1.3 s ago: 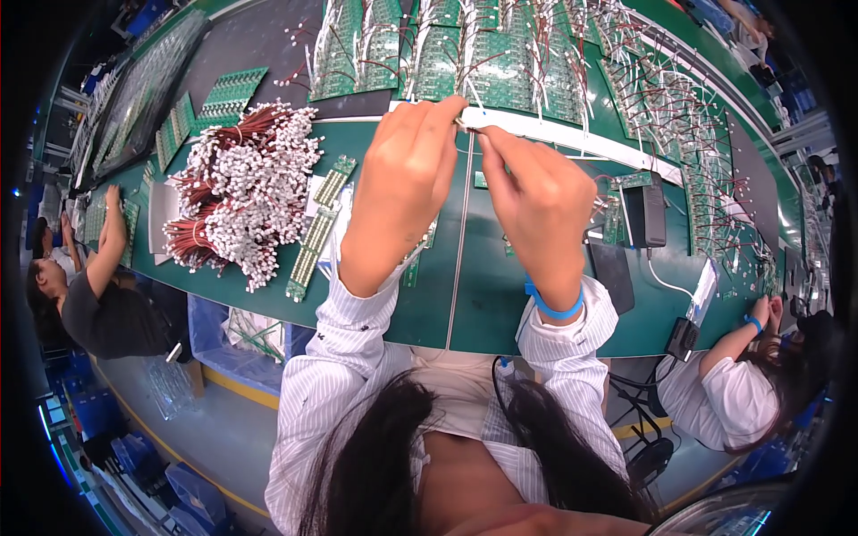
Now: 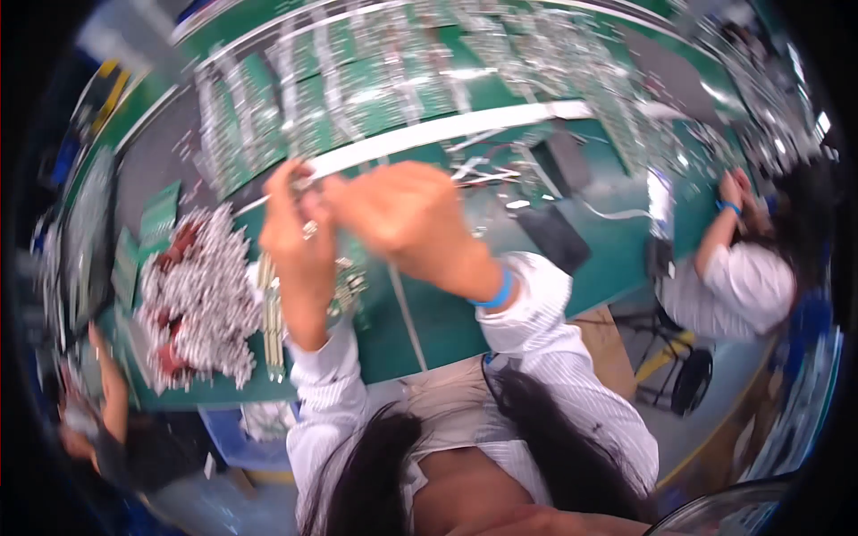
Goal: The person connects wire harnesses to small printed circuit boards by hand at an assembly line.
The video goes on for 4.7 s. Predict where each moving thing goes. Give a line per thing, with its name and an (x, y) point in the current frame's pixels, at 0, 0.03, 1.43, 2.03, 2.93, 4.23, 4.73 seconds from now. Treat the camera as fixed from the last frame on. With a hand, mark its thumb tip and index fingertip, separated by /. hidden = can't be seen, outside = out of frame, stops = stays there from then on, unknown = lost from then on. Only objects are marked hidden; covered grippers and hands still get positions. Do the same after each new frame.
small green circuit board with connector: (308, 214) (304, 206) (400, 271) (409, 263) hidden (351, 194) hidden
left hand: (322, 188)/(313, 156) (311, 192)/(303, 160) (409, 289)/(400, 204) (410, 274)/(404, 202) (184, 292)/(174, 230) (354, 208)/(352, 179) (327, 180)/(329, 176)
right hand: (349, 205)/(345, 189) (345, 207)/(341, 190) (431, 272)/(419, 256) (430, 273)/(419, 247) (701, 189)/(703, 191) (360, 184)/(361, 176) (384, 175)/(395, 200)

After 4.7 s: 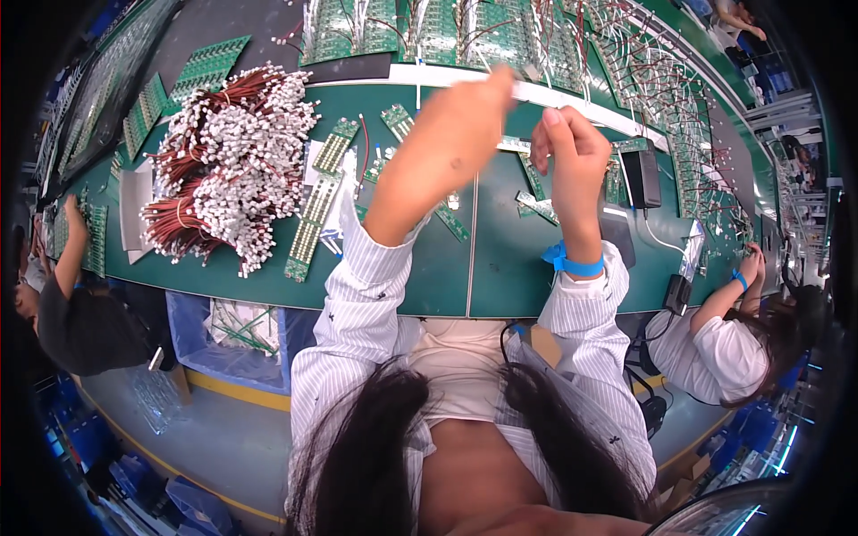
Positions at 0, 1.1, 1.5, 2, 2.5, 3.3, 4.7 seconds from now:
small green circuit board with connector: hidden (233, 27) (303, 2) (473, 65) (460, 42) (442, 18) (532, 78)
long green circuit board with white ribbon cable: (513, 145) (513, 145) (518, 127) (560, 66) (525, 47) (482, 30) (577, 74)
left hand: (491, 85)/(491, 83) (246, 31)/(281, 38) (328, 15)/(344, 25) (515, 82)/(506, 72) (492, 52)/(481, 68) (442, 44)/(486, 84) (556, 99)/(551, 80)
right hand: (551, 110)/(543, 137) (549, 125)/(549, 117) (517, 137)/(519, 117) (562, 73)/(536, 44) (647, 75)/(627, 39) (627, 103)/(534, 67) (578, 71)/(537, 62)

